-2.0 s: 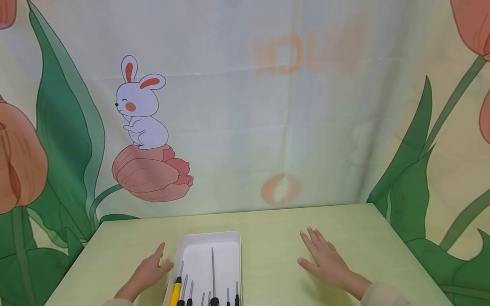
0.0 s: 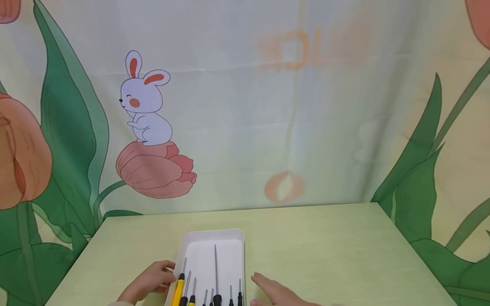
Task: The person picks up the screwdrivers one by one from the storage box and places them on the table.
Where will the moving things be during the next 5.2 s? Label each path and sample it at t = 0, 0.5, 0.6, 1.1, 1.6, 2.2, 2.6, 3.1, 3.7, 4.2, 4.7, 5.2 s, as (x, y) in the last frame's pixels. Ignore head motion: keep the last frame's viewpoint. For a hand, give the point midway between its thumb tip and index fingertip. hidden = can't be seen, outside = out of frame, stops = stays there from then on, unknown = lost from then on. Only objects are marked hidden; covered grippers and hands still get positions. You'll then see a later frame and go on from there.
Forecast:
small black screwdriver: (240, 297) (240, 297) (240, 297) (240, 297) hidden hidden hidden (232, 292) (228, 294) (225, 283) (229, 273) (240, 266)
right hand: (246, 272) (236, 276) (234, 277) (231, 279) (232, 286) (235, 284) (236, 281) (232, 288) (229, 285) (227, 276) (231, 269) (238, 260)

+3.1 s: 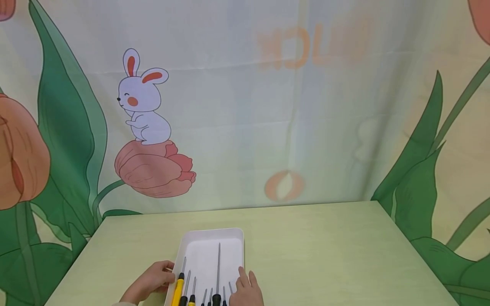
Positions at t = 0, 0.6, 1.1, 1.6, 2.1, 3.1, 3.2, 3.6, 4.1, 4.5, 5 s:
small black screwdriver: (232, 292) (228, 294) (225, 283) (229, 272) (240, 265) (260, 262) stops
right hand: (232, 288) (229, 285) (227, 276) (231, 268) (238, 260) (253, 253) stops

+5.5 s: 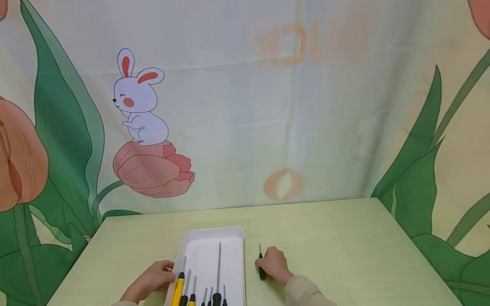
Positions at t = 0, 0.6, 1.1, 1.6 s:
right hand: (255, 251) (257, 245) (245, 248) (231, 261)

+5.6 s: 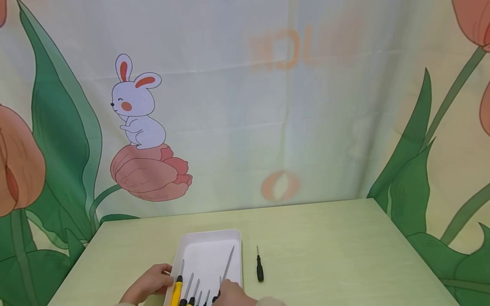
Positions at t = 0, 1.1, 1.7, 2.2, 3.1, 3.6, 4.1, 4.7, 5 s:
small black screwdriver: hidden (222, 283) (226, 272) (237, 264) (257, 254) (264, 253) (266, 258) stops

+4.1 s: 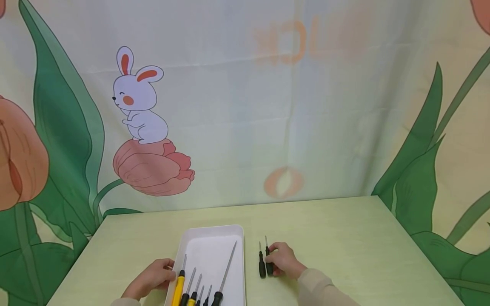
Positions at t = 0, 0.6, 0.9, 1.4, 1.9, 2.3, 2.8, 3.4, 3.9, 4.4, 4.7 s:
right hand: (259, 245) (260, 247) (260, 248) (260, 248) (260, 247) (261, 246) (262, 243) (259, 238) (246, 243) (233, 251) (225, 259)

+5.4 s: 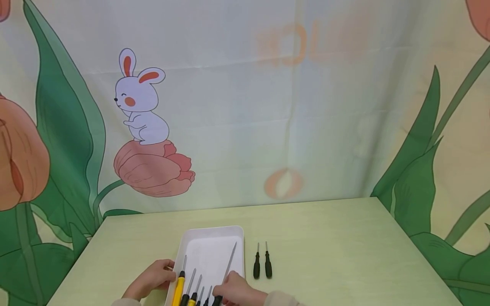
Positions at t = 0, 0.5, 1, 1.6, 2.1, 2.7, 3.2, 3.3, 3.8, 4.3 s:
long screwdriver with black and yellow handle: (224, 282) (224, 282) (224, 282) (223, 283) (224, 283) (223, 283) (222, 280) (221, 279) (222, 273) (223, 267)
right hand: (216, 281) (212, 283) (215, 279) (213, 285) (214, 285) (215, 283) (214, 283) (213, 284) (217, 276) (219, 270)

